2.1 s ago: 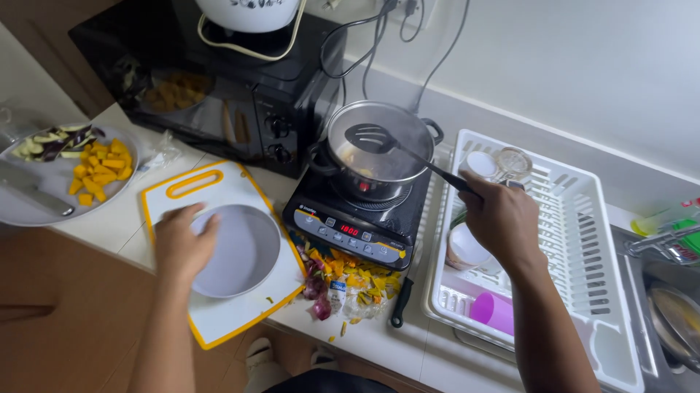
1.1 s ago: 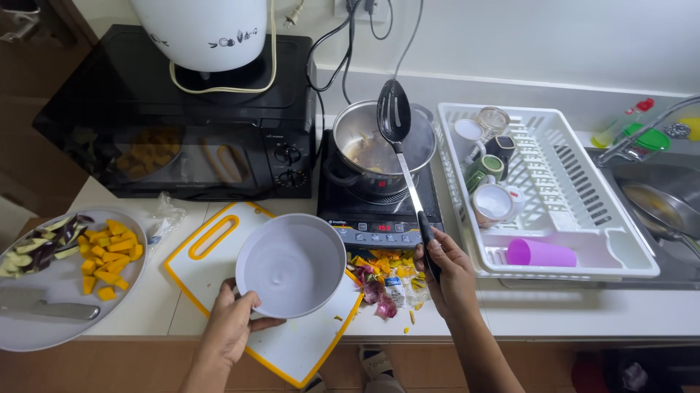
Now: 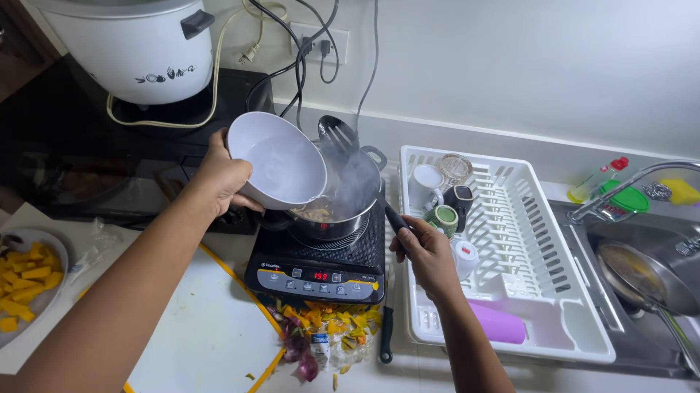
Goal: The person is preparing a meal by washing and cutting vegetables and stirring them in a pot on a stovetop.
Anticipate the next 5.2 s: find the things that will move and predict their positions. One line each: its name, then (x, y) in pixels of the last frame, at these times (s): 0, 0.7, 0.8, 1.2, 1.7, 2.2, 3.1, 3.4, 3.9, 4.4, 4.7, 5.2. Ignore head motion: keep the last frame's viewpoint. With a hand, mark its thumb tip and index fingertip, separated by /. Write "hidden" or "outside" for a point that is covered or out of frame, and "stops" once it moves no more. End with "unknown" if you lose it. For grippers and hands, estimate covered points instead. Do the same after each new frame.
light gray bowl: (276, 160) (286, 135) (297, 133) (347, 145) (232, 159) (170, 284) (172, 313) stops
black slotted spoon: (370, 188) (374, 205) (378, 208) (383, 208) (370, 231) (366, 184) (361, 205) (366, 198) (369, 216) (368, 192) (245, 289) (215, 299)
left hand: (248, 171)/(233, 130) (271, 153)/(245, 92) (278, 153)/(263, 92) (337, 160)/(361, 131) (210, 204)/(206, 149) (137, 323)/(144, 287) (204, 255)/(195, 242) (267, 226)/(252, 219) (272, 228)/(260, 222) (233, 257)/(225, 250) (92, 298)/(90, 284) (56, 303)/outside
right hand: (401, 230)/(395, 219) (404, 231)/(396, 221) (404, 233)/(398, 222) (405, 242)/(401, 219) (416, 254)/(400, 234) (387, 218)/(377, 198) (389, 226)/(369, 208) (386, 219)/(373, 199) (406, 237)/(389, 222) (405, 261)/(404, 236) (327, 337)/(319, 318) (249, 371)/(256, 349)

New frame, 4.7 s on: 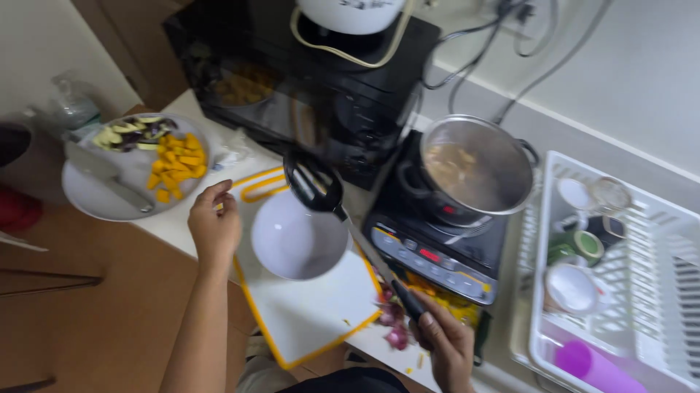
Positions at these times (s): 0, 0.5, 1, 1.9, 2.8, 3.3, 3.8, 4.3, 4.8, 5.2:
light gray bowl: (300, 234) (300, 234) (300, 234) (300, 234) (283, 227) (274, 228) stops
black slotted spoon: (359, 238) (320, 235) (327, 241) (289, 216) (339, 268) (333, 274) (329, 280) stops
bunch of yellow squash cubes: (176, 163) (176, 163) (176, 163) (176, 163) (176, 163) (176, 163) (176, 163) (178, 168) (175, 156) (243, 185)
left hand: (229, 196)/(229, 183) (189, 188)/(152, 153) (184, 171)/(157, 143) (167, 147)/(176, 140) (253, 217)/(266, 207) (225, 211)/(229, 188) (148, 224)/(163, 152) (163, 191)/(185, 151) (161, 173)/(178, 141) (222, 202)/(249, 165)
right hand: (427, 314)/(419, 291) (336, 312)/(344, 294) (324, 323)/(362, 282) (183, 161)/(193, 139) (331, 326)/(344, 310) (310, 327)/(329, 300) (145, 202)/(175, 141) (164, 190)/(184, 148) (158, 168)/(172, 136) (222, 195)/(243, 163)

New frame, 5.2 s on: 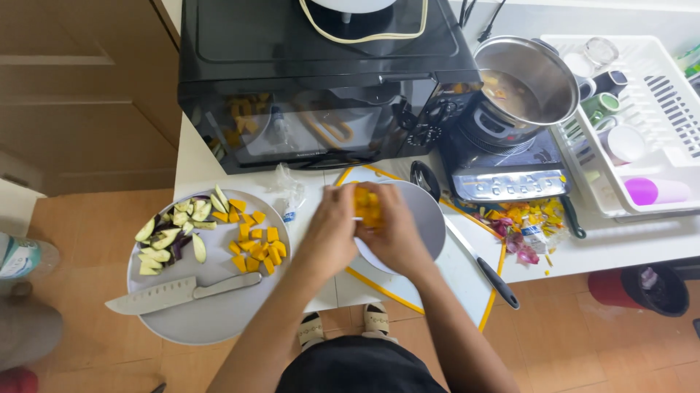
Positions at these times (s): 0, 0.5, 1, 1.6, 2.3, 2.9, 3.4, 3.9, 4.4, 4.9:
bunch of yellow squash cubes: (366, 207) (383, 232) stops
bunch of yellow squash cubes: (256, 245) (256, 245) (237, 245) (243, 242) (266, 219) (401, 218) hidden hidden hidden hidden
few yellow squash cubes: hidden hidden hidden hidden hidden (239, 236) (239, 236) (252, 255) (255, 228) (355, 207)
left hand: (347, 234)/(353, 186) (302, 223)/(308, 201) (240, 259)/(229, 218) (248, 260)/(244, 217) (256, 229)/(262, 207) (371, 225)/(384, 208) (236, 275)/(225, 238) (251, 265)/(237, 245) (252, 251)/(241, 238) (361, 216)/(356, 202)
right hand: (354, 228)/(360, 187) (371, 244)/(378, 198) (263, 268)/(237, 211) (264, 264)/(247, 222) (273, 237)/(266, 201) (399, 233)/(405, 201) (248, 259)/(228, 216) (251, 248)/(245, 241) (261, 236)/(252, 224) (390, 229)/(397, 213)

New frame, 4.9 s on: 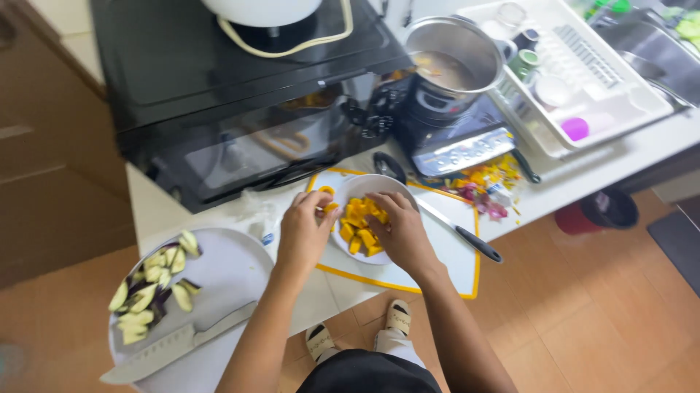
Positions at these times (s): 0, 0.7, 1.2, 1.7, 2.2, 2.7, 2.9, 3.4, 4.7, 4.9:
light gray bowl: (370, 218) (441, 225) (646, 249) outside outside (643, 50) (632, 49) (625, 54) (652, 40) (677, 26)
bunch of yellow squash cubes: (360, 226) (433, 230) (631, 255) outside (695, 98) (634, 61) (621, 60) (620, 66) (642, 46) (663, 36)
chrome faucet lever: hidden hidden hidden (603, 25) (603, 25) outside outside stops
left hand: (339, 211)/(330, 199) (399, 235)/(388, 211) (607, 238)/(599, 217) outside/(689, 132) (647, 44)/(635, 38) (604, 23)/(586, 20) (615, 34)/(610, 23) (629, 64)/(619, 53) (614, 49)/(607, 44) (616, 47)/(609, 45)
right hand: (369, 216)/(371, 198) (483, 238)/(489, 203) (683, 281)/(666, 262) outside outside (663, 61)/(649, 55) (651, 62)/(638, 51) (649, 65)/(633, 51) (672, 55)/(663, 40) (690, 45)/(699, 19)

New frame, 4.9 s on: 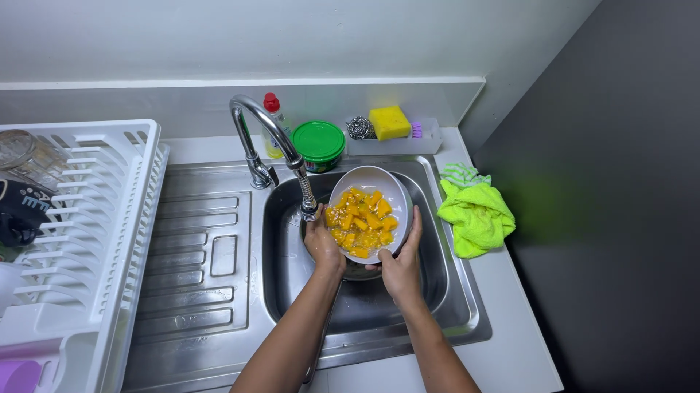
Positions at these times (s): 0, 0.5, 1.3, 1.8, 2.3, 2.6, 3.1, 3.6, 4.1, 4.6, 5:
light gray bowl: (369, 214) (364, 212) (364, 206) (361, 205) (359, 210) (360, 215) (342, 269) (176, 383) outside outside outside
bunch of yellow squash cubes: (361, 222) (356, 223) (354, 216) (352, 215) (350, 221) (356, 223) (332, 271) (187, 373) outside outside outside
left hand: (318, 213)/(321, 205) (323, 208)/(331, 198) (327, 200)/(334, 187) (325, 201)/(333, 187) (322, 208)/(329, 193) (318, 210)/(325, 194) (354, 260)/(352, 245) outside/(164, 375) outside outside outside
right hand: (381, 253)/(417, 210) (372, 255)/(404, 206) (370, 251)/(396, 205) (369, 252)/(394, 204) (366, 255)/(390, 206) (376, 254)/(404, 207) (369, 312)/(382, 267) outside outside outside outside

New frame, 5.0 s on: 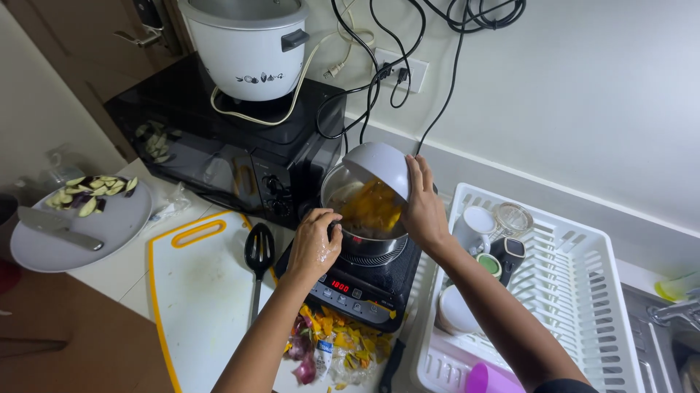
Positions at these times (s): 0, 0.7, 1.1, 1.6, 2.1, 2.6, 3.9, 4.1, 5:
light gray bowl: (377, 175) (438, 231) outside outside outside outside stops
bunch of yellow squash cubes: (372, 205) (355, 205) (355, 205) hidden hidden hidden hidden hidden hidden
chrome faucet lever: (697, 312) (697, 312) (697, 312) (697, 312) (688, 310) (678, 306) (668, 306) (667, 305) (699, 313)
left hand: (337, 225)/(338, 219) (338, 266)/(343, 258) (491, 357)/(500, 348) outside/(699, 374) (682, 324)/(683, 297) (666, 316)/(692, 302) (664, 314)/(680, 308) (659, 315)/(679, 308) (685, 326)/outside
right hand: (407, 204)/(415, 153) (443, 284)/(450, 264) outside outside outside outside outside stops

